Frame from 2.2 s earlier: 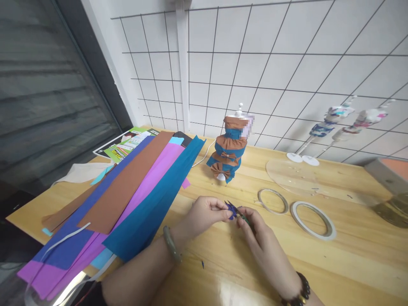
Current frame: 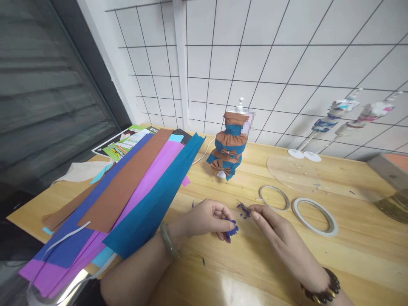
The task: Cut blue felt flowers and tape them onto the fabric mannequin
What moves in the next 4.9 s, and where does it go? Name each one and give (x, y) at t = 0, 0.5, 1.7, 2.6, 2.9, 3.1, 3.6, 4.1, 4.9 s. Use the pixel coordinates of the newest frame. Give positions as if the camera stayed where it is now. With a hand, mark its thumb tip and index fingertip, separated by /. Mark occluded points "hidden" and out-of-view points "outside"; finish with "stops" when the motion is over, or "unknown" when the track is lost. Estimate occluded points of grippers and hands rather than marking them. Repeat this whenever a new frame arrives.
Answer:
yellow and green thread snips: (250, 211) (258, 216) stops
blue felt flower: (233, 226) (230, 220) (220, 205) (233, 208) (233, 209) (230, 208) (226, 203) (233, 219) (210, 193)
notched blue felt piece: (231, 232) (233, 228) (264, 181) stops
left hand: (241, 227)/(234, 228) (237, 217)/(232, 215) (233, 204)/(226, 205) (235, 217)/(232, 198) (239, 213)/(238, 215) (235, 210)/(234, 217) (232, 208)/(231, 216) (238, 216)/(235, 226) (208, 195)/(203, 205)
right hand: (253, 216)/(245, 213) (237, 228)/(229, 219) (271, 176)/(273, 173) (239, 203)/(239, 192) (237, 205)/(237, 194) (238, 206)/(238, 196) (233, 216)/(226, 211) (232, 211)/(233, 199) (267, 204)/(269, 212)

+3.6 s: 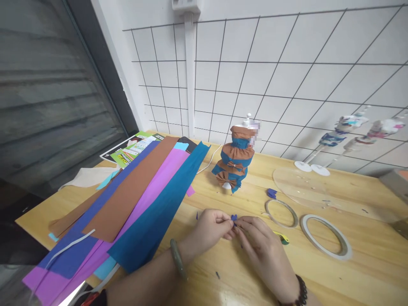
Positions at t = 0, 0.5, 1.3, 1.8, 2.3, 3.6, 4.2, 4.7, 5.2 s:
blue felt flower: (234, 219) (241, 237) (216, 207) (214, 205) stops
thin tape roll: (281, 213) (281, 213) (281, 213) (280, 212) (251, 212) (237, 223) (243, 227) (234, 243) (233, 258)
left hand: (239, 223)/(237, 231) (246, 232)/(241, 243) (213, 206)/(208, 217) (207, 204)/(210, 198) (231, 208)/(233, 218) (252, 232)/(254, 232) (248, 235)/(246, 217) (243, 244)/(254, 222) (247, 236)/(252, 244)
right hand: (239, 232)/(232, 226) (239, 226)/(239, 213) (275, 220)/(276, 228) (276, 218)/(277, 227) (252, 233)/(248, 232) (247, 240)/(243, 244) (251, 234)/(250, 240) (252, 243)/(248, 241) (253, 236)/(248, 234)

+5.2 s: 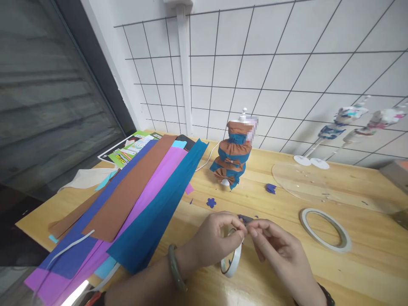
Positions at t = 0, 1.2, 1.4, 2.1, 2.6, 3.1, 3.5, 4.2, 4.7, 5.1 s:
yellow and green thread snips: (247, 220) (263, 224) (263, 229) (261, 220) (253, 229) (250, 231) (250, 231) (261, 228) (265, 228) (258, 234)
thin tape roll: (231, 254) (223, 248) (222, 247) (224, 246) (223, 248) (224, 260) (225, 261) (229, 272) (234, 265) (248, 264)
jagged blue felt scrap: hidden (254, 219) (251, 225) (240, 222) stops
left hand: (245, 232)/(250, 239) (241, 223)/(238, 217) (241, 223)/(238, 215) (246, 226)/(239, 216) (244, 226)/(241, 212) (252, 238)/(248, 219) (252, 238)/(248, 219) (248, 244)/(246, 222) (243, 245)/(245, 212) (239, 225)/(229, 197)
right hand: (251, 231)/(246, 230) (263, 224)/(254, 228) (260, 233)/(249, 232) (257, 224)/(252, 217) (254, 231)/(247, 241) (250, 235)/(249, 251) (251, 233)/(250, 251) (255, 231)/(246, 227) (249, 240)/(252, 234) (245, 241)/(250, 243)

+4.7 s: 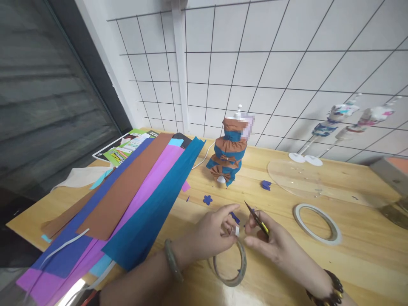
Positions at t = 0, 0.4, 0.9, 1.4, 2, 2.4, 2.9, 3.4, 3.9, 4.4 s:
yellow and green thread snips: (259, 223) (252, 229) (247, 248) (246, 242) (241, 243) (238, 244) (232, 258) (226, 268) (236, 268) (236, 268)
thin tape roll: (229, 260) (242, 258) (240, 273) (242, 269) (231, 285) stops
small piece of double-sided tape: hidden hidden hidden hidden hidden hidden (212, 194) (219, 204) (231, 223) (226, 220)
left hand: (237, 240)/(240, 208) (235, 221)/(225, 194) (232, 222)/(218, 192) (235, 232)/(240, 231) (226, 244)/(236, 242) (226, 236)/(232, 239) (211, 194)/(211, 195) (218, 202)/(218, 203) (231, 226)/(232, 225) (228, 218)/(227, 220)
right hand: (243, 235)/(247, 230) (240, 236)/(245, 238) (243, 245)/(241, 250) (253, 243)/(248, 246) (258, 245)/(247, 246) (257, 244)/(245, 247) (239, 255)/(238, 257) (229, 244)/(236, 255) (241, 235)/(232, 230) (246, 227)/(244, 226)

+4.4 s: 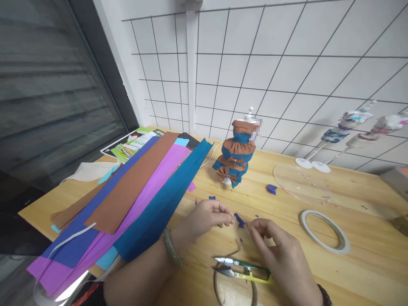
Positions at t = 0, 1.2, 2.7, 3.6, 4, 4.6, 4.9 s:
small piece of double-sided tape: (233, 222) (244, 225) (242, 224) (242, 226) (241, 219) (247, 223) (250, 222)
left hand: (235, 220)/(233, 221) (243, 224)/(245, 223) (241, 225)/(241, 225) (239, 222)/(242, 228) (239, 216)/(241, 224) (242, 220)/(251, 228) (244, 223)/(252, 228)
right hand: (252, 230)/(250, 229) (247, 229)/(244, 233) (245, 228)/(242, 220) (247, 228)/(242, 228) (246, 229)/(244, 217) (254, 233)/(244, 222) (255, 233)/(247, 222)

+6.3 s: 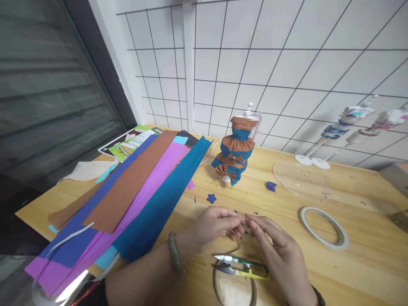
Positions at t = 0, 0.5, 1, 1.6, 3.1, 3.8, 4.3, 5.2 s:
small piece of double-sided tape: (246, 219) (242, 223) (242, 222) (241, 226) (247, 221) (252, 213) (256, 202) (235, 140)
left hand: (244, 219)/(246, 227) (244, 221)/(246, 235) (241, 217)/(246, 233) (241, 219)/(246, 229) (224, 167)/(220, 167) (207, 146)/(210, 152) (231, 137)/(221, 117) (235, 137)/(231, 115)
right hand: (251, 227)/(242, 218) (247, 230)/(234, 217) (251, 232)/(238, 219) (245, 230)/(249, 238) (247, 222)/(244, 220) (253, 215)/(250, 212) (258, 205)/(258, 201) (239, 142)/(238, 143)

